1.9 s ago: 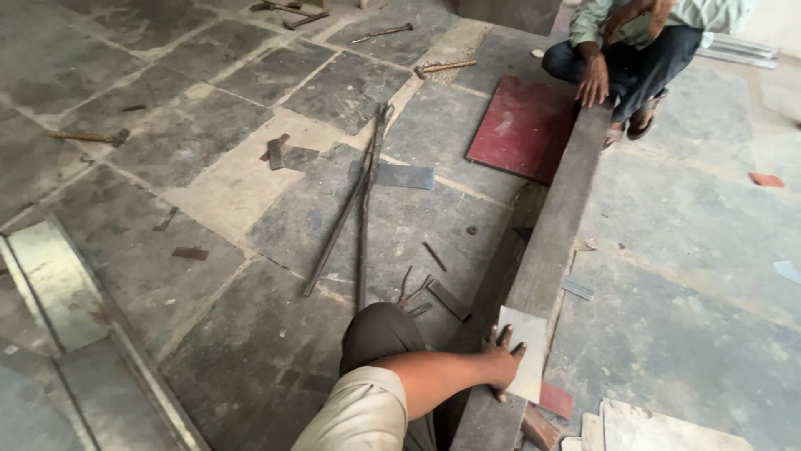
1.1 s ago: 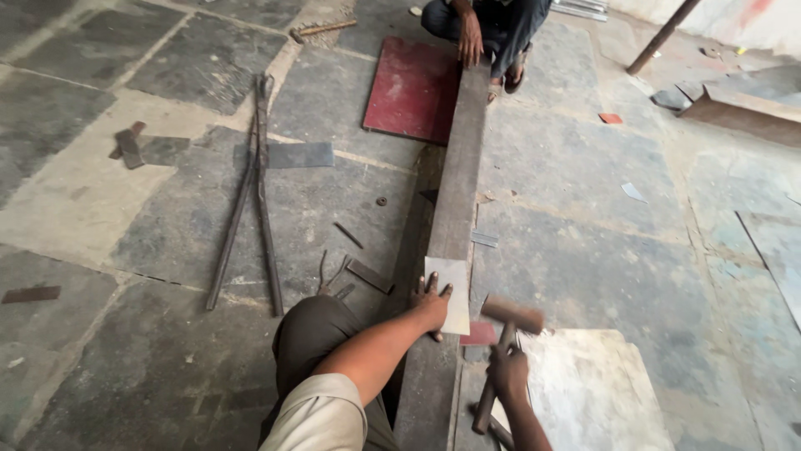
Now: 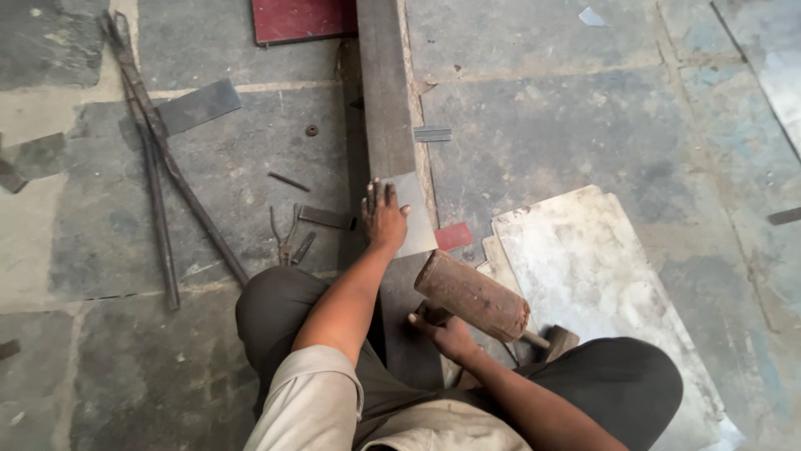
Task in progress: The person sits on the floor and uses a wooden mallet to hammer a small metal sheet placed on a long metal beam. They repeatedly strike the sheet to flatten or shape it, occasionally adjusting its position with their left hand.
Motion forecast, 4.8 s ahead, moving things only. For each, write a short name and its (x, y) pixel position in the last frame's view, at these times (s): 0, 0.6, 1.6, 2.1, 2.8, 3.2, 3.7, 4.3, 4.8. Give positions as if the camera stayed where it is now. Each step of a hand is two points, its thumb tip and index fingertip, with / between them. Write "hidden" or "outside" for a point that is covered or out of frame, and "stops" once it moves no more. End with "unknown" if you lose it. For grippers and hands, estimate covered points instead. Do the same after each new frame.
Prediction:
wooden mallet: (469, 298) (513, 209) (470, 184) (478, 188) (525, 146) (642, 236) (532, 158) (623, 320) (646, 221)
small grey metal sheet: (405, 214) (407, 215) (395, 228) (398, 220) stops
left hand: (410, 204)/(391, 176) (406, 203)/(393, 175) (397, 217)/(388, 201) (402, 207)/(394, 180) (402, 203)/(384, 175) (402, 205)/(383, 178) stops
right hand: (411, 318)/(425, 324) (464, 266)/(472, 271) (451, 263)/(447, 272) (449, 268)/(453, 270) (481, 236)/(494, 227) (586, 212)/(619, 208) (483, 240)/(494, 245) (577, 294)/(551, 300) (550, 261)/(551, 270)

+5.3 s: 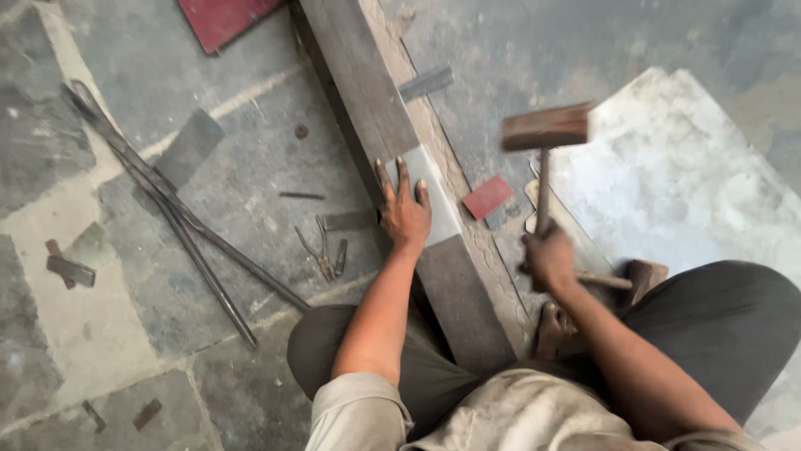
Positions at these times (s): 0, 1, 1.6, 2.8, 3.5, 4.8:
wooden mallet: (546, 135) (765, 108) (743, 0) (652, 138) (690, 80) (562, 109)
left hand: (421, 180)/(398, 155) (426, 182)/(405, 158) (429, 182)/(409, 157) (434, 176)/(412, 151) (435, 170)/(413, 145) (431, 168)/(412, 142)
right hand: (526, 237)/(533, 237) (725, 101)/(718, 121) (615, 161)/(628, 157) (598, 243)/(613, 249) (620, 177)/(617, 181) (540, 192)/(542, 196)

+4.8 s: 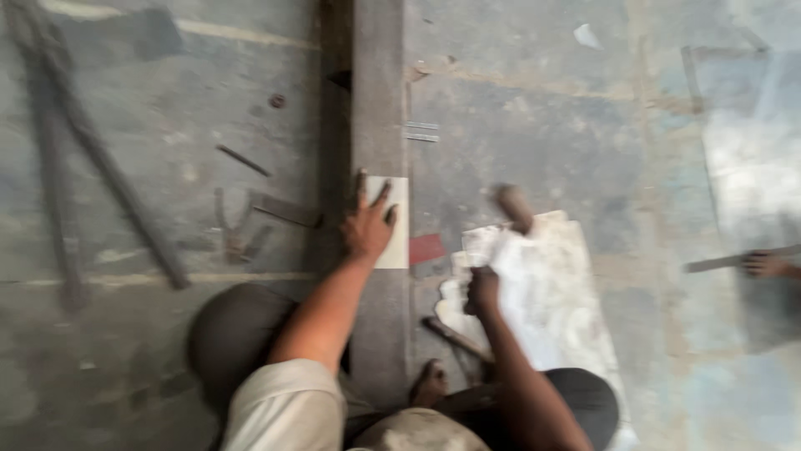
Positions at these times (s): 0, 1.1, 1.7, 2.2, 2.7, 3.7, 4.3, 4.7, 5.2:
wooden mallet: (511, 213) (582, 312) (427, 315) (429, 314) (429, 312) (423, 316) stops
small grey metal sheet: (387, 222) (385, 225) (376, 228) (390, 233) (397, 253) (377, 248) (383, 239) (384, 233) (382, 230)
left hand: (396, 206)/(392, 175) (397, 211)/(389, 182) (408, 217)/(388, 176) (413, 238)/(398, 198) (417, 232)/(415, 226) (374, 293)/(383, 214) (382, 286)/(382, 203) (380, 278)/(381, 197) (378, 276)/(373, 196)
right hand: (468, 268)/(469, 272) (496, 318)/(500, 321) (406, 361)/(407, 365) (410, 360)/(415, 362) (411, 361)/(417, 361) (408, 352)/(413, 339) (410, 359)/(415, 360) (407, 358)/(412, 359) (411, 355)/(412, 351)

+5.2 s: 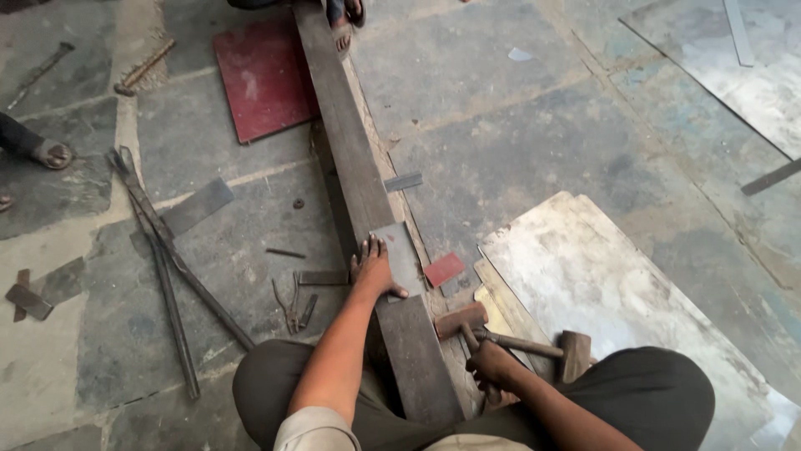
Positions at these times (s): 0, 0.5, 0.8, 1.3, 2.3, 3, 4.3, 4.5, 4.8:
wooden mallet: (462, 323) (487, 247) (480, 222) (635, 233) (660, 298) (648, 284) (619, 259) (552, 236) (496, 195)
small grey metal sheet: (396, 259) (397, 267) (396, 271) (392, 268) (393, 277) (385, 265) (390, 287) stops
left hand: (406, 299)/(380, 236) (400, 302)/(380, 243) (397, 309)/(380, 250) (398, 306)/(377, 246) (400, 317)/(380, 254) (391, 304)/(373, 241) (402, 326)/(378, 262) (401, 329)/(377, 266) (399, 325)/(375, 259)
right hand: (465, 364)/(468, 363) (486, 313)/(497, 298) (471, 306)/(477, 311) (603, 251)/(603, 259) (679, 289)/(666, 308) (595, 279)/(591, 303) (565, 270)/(563, 284) (478, 316)/(475, 318) (481, 287)/(476, 309)

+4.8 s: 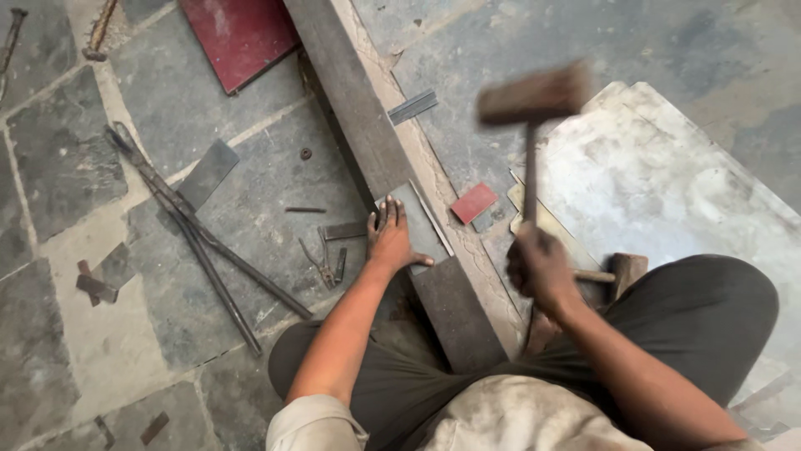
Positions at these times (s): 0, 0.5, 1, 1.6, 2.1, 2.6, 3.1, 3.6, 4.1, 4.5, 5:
wooden mallet: (533, 106) (440, 185) (445, 148) (700, 132) (731, 162) (558, 126) (471, 176) (466, 173) (433, 175) (613, 150) (699, 132)
small grey metal sheet: (414, 227) (419, 237) (416, 229) (413, 218) (411, 210) (409, 208) (413, 206) (416, 213) stops
left hand: (434, 266)/(397, 199) (437, 268)/(403, 202) (433, 266)/(401, 197) (426, 260)/(391, 199) (422, 251)/(388, 190) (423, 252)/(386, 187) (427, 251)/(392, 187) (429, 254)/(394, 189) (428, 241)/(394, 186) (429, 251)/(395, 192) (427, 251)/(392, 192)
right hand: (521, 226)/(517, 250) (468, 259)/(475, 287) (468, 237)/(467, 255) (563, 237)/(535, 239) (616, 245)/(584, 237) (546, 258)/(541, 250) (511, 268)/(519, 272) (503, 266)/(512, 276) (475, 256)/(488, 260) (493, 247)/(497, 239) (554, 222)/(538, 202)

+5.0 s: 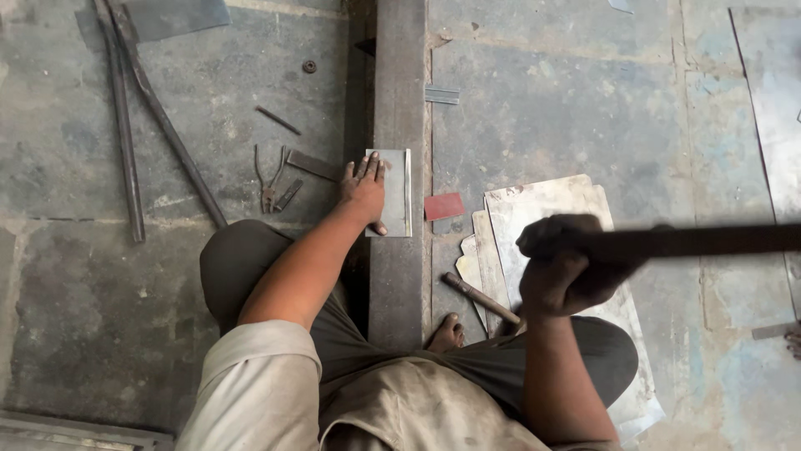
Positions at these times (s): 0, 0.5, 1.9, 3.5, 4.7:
wooden mallet: (713, 241) (603, 4) (766, 229) (513, 160) (766, 399)
left hand: (381, 229)/(379, 159) (379, 228)/(380, 159) (391, 211)/(387, 146) (388, 212)/(382, 141) (382, 220)/(379, 143)
right hand: (566, 254)/(560, 233) (534, 182)/(522, 180) (664, 260)/(663, 210) (472, 268)/(489, 268) (670, 349)/(703, 336)

